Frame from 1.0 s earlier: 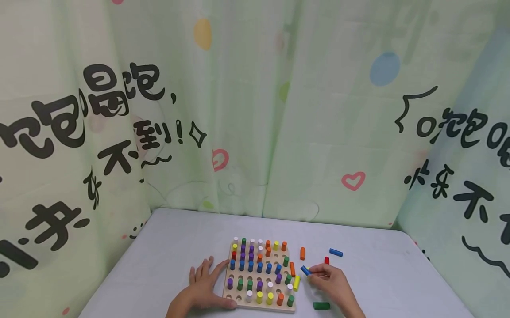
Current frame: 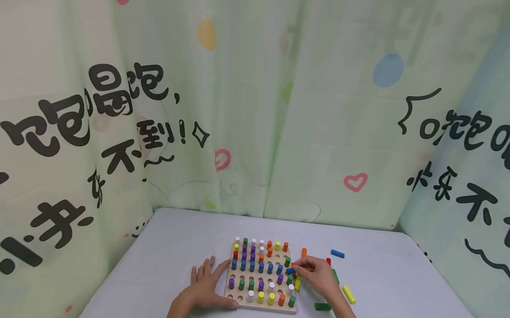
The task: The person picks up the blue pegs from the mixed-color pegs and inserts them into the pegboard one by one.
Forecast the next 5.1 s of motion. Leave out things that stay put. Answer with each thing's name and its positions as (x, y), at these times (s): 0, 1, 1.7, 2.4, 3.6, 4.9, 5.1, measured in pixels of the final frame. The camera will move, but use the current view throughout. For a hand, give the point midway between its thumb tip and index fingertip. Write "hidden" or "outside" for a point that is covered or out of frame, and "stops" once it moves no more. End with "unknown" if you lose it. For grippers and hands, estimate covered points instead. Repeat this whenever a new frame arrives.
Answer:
right hand: (300, 263) (297, 261) (315, 265) (339, 267) (352, 259) (348, 253) (348, 254)

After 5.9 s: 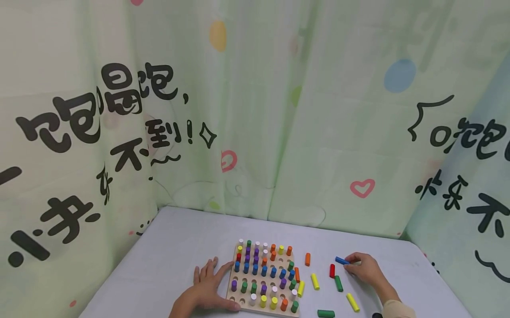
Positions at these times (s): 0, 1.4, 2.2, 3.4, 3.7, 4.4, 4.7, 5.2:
blue wooden peg: (342, 261) (334, 258) (317, 254) (289, 257) (282, 257) (265, 260) (260, 262) (251, 267)
right hand: (350, 261) (340, 260) (325, 256) (296, 258) (289, 258) (273, 261) (267, 262) (261, 261)

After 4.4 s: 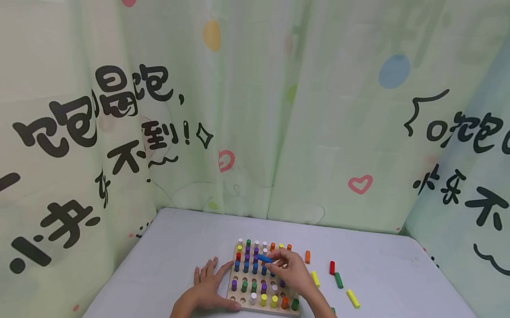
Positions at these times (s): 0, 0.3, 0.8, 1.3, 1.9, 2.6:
blue wooden peg: (265, 259) (259, 261) (251, 266) (242, 270) (238, 275) (237, 275)
right hand: (272, 260) (267, 261) (260, 260) (251, 264) (247, 269) (252, 271)

